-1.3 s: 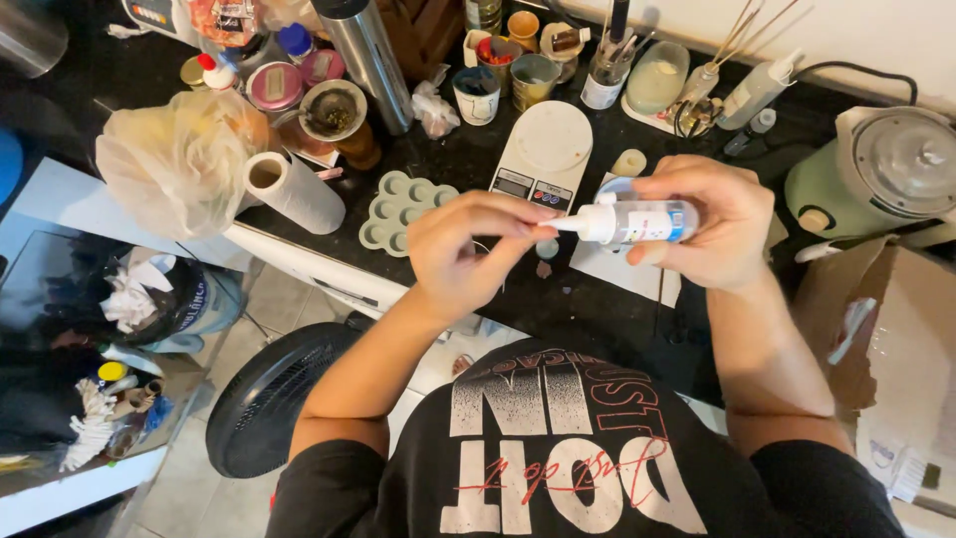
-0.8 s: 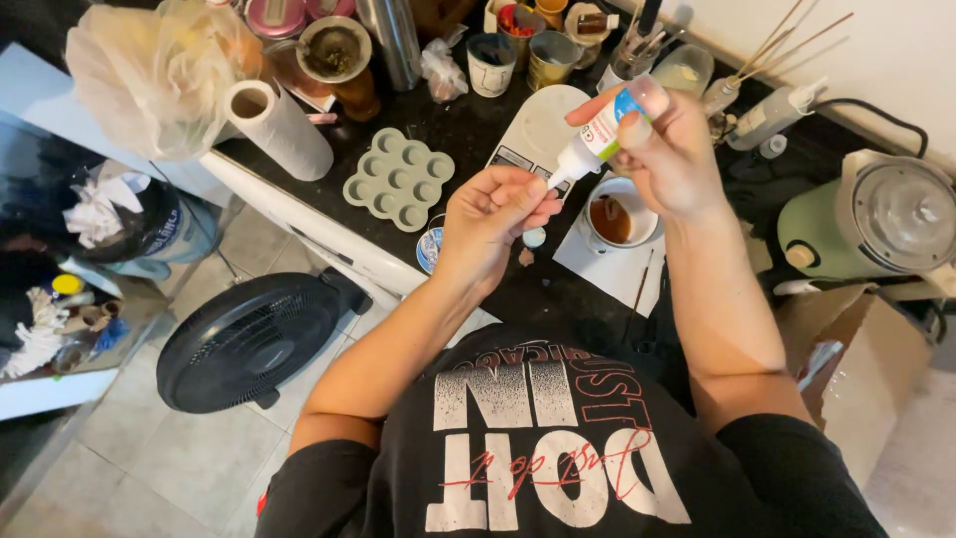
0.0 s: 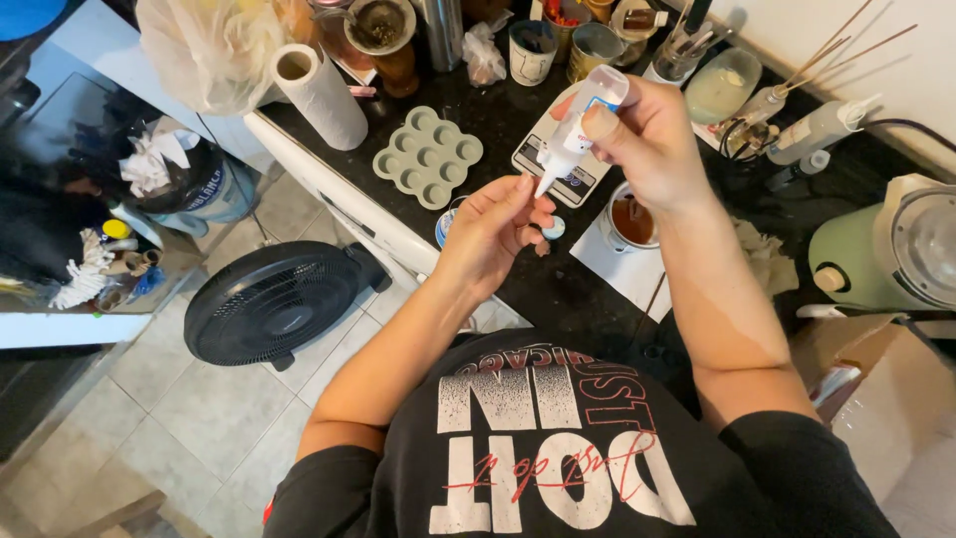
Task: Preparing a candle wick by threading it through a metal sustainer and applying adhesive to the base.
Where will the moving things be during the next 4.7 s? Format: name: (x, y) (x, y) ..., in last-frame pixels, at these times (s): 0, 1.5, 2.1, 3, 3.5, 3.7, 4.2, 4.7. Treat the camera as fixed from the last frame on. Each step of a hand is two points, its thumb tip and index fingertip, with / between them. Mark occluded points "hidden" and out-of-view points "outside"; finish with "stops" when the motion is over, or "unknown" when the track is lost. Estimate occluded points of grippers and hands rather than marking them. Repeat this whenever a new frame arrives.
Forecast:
clear glue bottle with white nozzle: (581, 123) (622, 101) (631, 106) (647, 126) (662, 161) (635, 211) (650, 179) (713, 208)
small candle wick with metal sustainer: (533, 196) (544, 147) (544, 162) (544, 162) (558, 173) (562, 186) (600, 195) (601, 223)
left hand: (527, 184)/(540, 194) (543, 152)/(551, 151) (540, 165)/(556, 153) (538, 170)/(551, 156) (551, 180)/(566, 174) (558, 188)/(570, 187) (592, 198)/(602, 203) (594, 223)/(603, 227)
right hand: (589, 115)/(566, 115) (617, 59)/(643, 80) (633, 103)/(618, 91) (632, 137)/(645, 106) (631, 178)/(671, 133) (588, 219)/(634, 179) (690, 161)/(645, 173) (693, 216)/(714, 185)

